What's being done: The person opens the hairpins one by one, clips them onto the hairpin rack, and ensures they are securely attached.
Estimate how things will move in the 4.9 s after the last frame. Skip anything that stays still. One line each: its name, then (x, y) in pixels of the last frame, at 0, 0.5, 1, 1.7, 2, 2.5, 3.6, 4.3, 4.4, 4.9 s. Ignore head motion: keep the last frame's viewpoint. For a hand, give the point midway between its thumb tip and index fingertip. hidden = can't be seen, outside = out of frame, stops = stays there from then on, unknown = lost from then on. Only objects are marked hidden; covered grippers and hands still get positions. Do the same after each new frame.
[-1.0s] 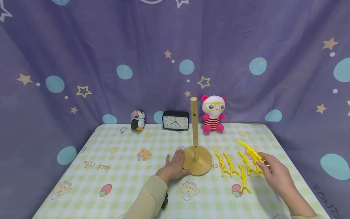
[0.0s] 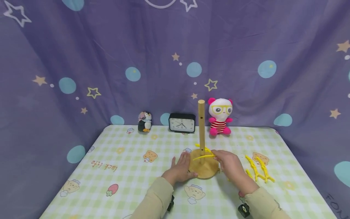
yellow hairpin: (263, 167) (263, 167) (263, 167) (263, 167) (263, 167) (263, 167) (261, 158) (240, 153) (235, 153) (219, 151)
right hand: (210, 154) (206, 157) (227, 162) (258, 171) (259, 175) (259, 179) (259, 163) (241, 156) (237, 157) (221, 155)

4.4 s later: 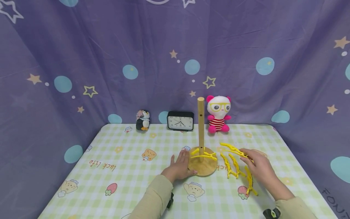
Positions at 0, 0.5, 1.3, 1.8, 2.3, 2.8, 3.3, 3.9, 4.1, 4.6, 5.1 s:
yellow hairpin: (234, 150) (218, 149) (202, 151) (204, 155) stops
yellow hairpin: (250, 180) (250, 180) (250, 180) (250, 180) (250, 180) (250, 180) (254, 182) (251, 180) (251, 179) (251, 171) (239, 156)
right hand: (236, 154) (220, 153) (204, 153) (207, 153) (224, 157) (245, 170) (243, 189) (243, 190) (243, 190) (248, 179) (239, 161)

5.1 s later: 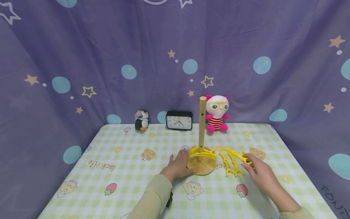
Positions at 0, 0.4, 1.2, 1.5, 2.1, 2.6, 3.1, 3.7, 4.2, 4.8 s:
yellow hairpin: (236, 155) (224, 148) (204, 149) stops
yellow hairpin: (250, 161) (250, 161) (250, 161) (250, 161) (250, 161) (250, 161) (250, 161) (250, 161) (251, 156) (246, 149)
right hand: (238, 159) (227, 153) (207, 150) (206, 151) (214, 150) (236, 153) (246, 166) (248, 172) (250, 165) (245, 156)

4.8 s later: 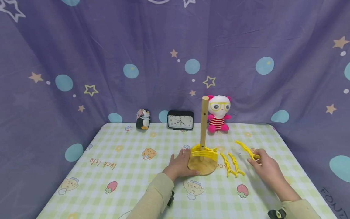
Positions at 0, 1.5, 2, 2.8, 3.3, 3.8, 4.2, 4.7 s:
yellow hairpin: (247, 150) (205, 147) stops
yellow hairpin: (235, 163) (235, 163) (235, 163) (235, 163) (235, 163) (236, 163) (238, 156) (232, 143)
right hand: (246, 157) (208, 148) (210, 149) (234, 162) (232, 175) (232, 176) (236, 165) (233, 148)

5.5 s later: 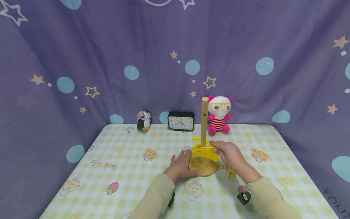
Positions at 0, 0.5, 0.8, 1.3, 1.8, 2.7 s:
yellow hairpin: (229, 171) (229, 171) (229, 171) (229, 171) (225, 163) (228, 145)
right hand: (207, 146) (215, 149) (223, 159) (224, 171) (223, 175) (234, 149)

